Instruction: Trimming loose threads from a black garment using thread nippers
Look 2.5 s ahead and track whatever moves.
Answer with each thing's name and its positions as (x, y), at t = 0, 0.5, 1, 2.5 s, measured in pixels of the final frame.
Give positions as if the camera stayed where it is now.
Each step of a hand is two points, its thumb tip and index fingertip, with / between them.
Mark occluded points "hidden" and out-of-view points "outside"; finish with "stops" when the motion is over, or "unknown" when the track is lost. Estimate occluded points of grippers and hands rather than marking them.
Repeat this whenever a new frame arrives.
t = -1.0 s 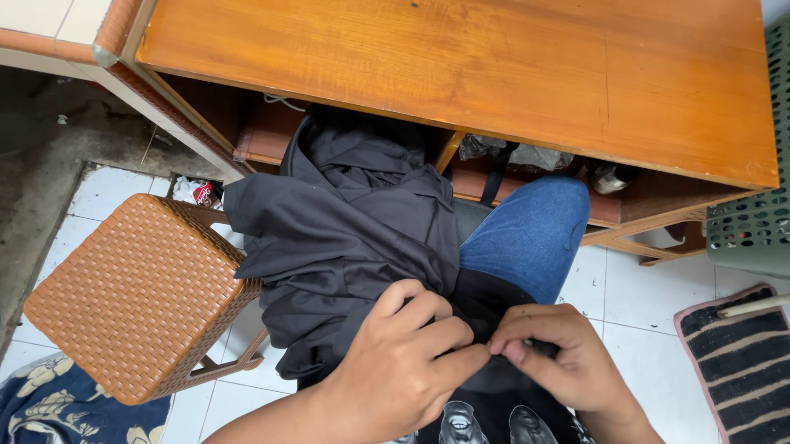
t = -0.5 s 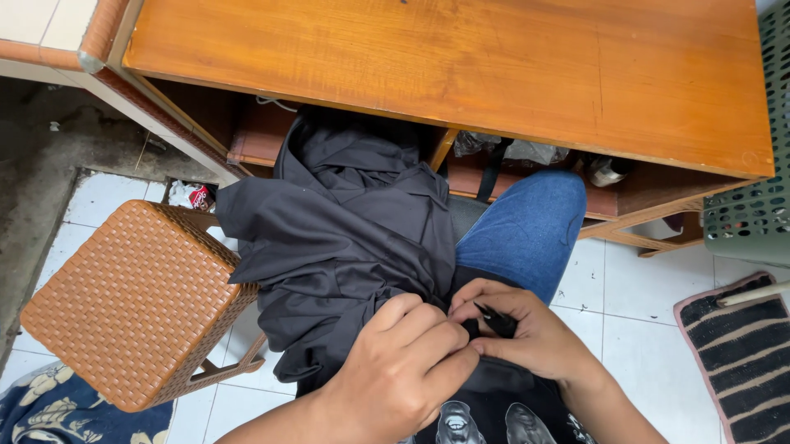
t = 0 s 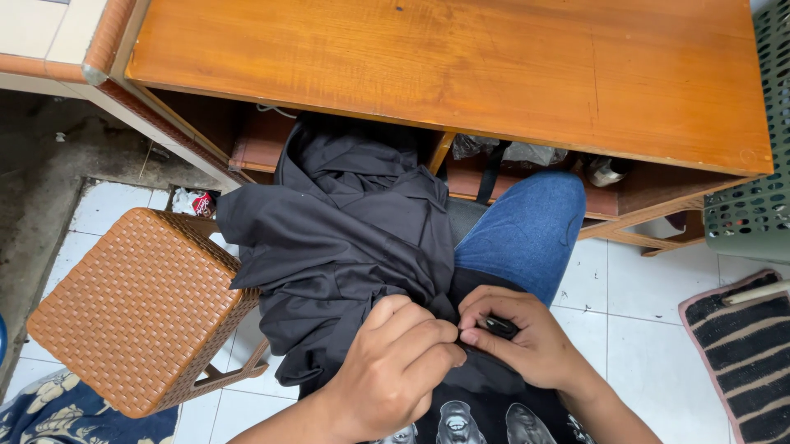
black thread nippers: (499, 327) (521, 350) (524, 353) hidden
left hand: (442, 340)/(455, 355) (469, 366)/(461, 311) (457, 355)/(466, 335) (473, 355)/(466, 350)
right hand: (461, 331)/(464, 335) (475, 362)/(470, 338) (480, 352)/(477, 342) (483, 320)/(493, 336)

